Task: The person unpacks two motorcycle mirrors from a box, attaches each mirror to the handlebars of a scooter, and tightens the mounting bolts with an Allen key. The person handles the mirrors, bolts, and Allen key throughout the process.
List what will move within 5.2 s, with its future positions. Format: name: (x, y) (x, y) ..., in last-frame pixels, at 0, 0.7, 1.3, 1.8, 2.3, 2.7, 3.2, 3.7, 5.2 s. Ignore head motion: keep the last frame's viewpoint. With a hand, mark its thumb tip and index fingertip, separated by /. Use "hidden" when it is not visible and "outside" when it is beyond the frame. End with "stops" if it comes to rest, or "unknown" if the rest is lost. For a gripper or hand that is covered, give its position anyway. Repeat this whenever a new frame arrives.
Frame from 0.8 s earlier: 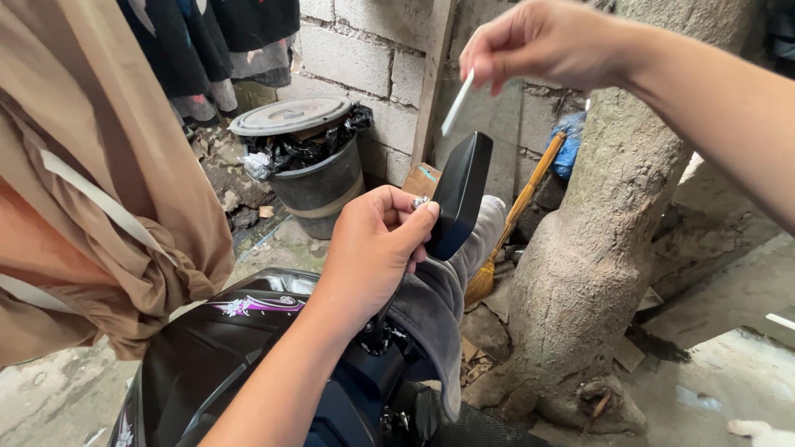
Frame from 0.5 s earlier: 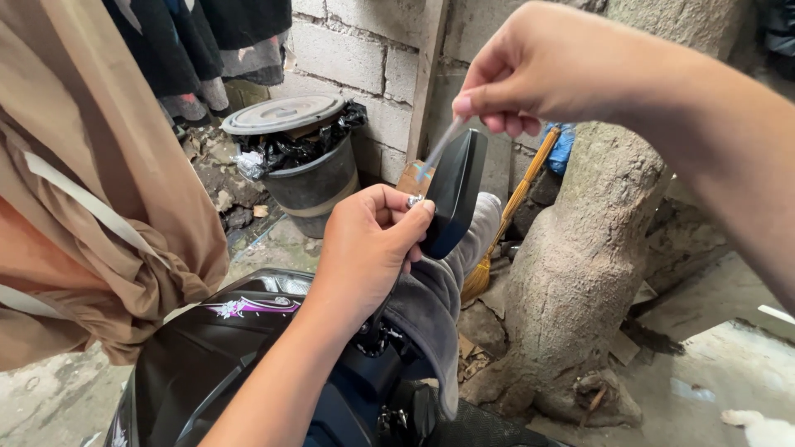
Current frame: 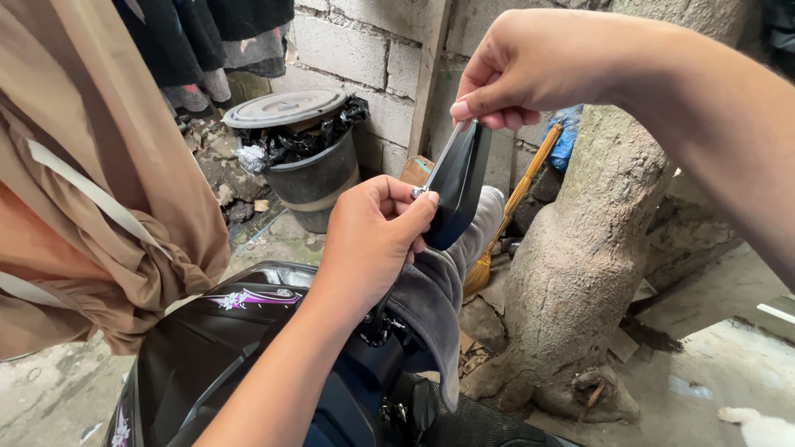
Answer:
silver Allen key: (447, 149) (483, 50) (441, 151) (445, 155) (450, 159) (445, 169) (435, 165) (411, 135) (447, 49)
black motorcycle mirror: (458, 185) (463, 179) (459, 190) (457, 195) (452, 189) (455, 187) (454, 192) (462, 176) (449, 161)
left hand: (435, 195)/(427, 209) (432, 189)/(435, 209) (438, 187)/(441, 211) (439, 188)/(435, 202) (437, 192)/(424, 201) (436, 193)/(423, 201) (437, 189)/(422, 196) (440, 187)/(424, 194) (494, 192)/(434, 198)
right hand: (452, 116)/(476, 130) (441, 18)/(442, 43) (446, 145)/(463, 142) (453, 158)/(469, 152) (453, 169)/(471, 159) (455, 166)/(479, 159) (448, 166)/(449, 160) (385, 136)/(390, 150) outside/(431, 21)

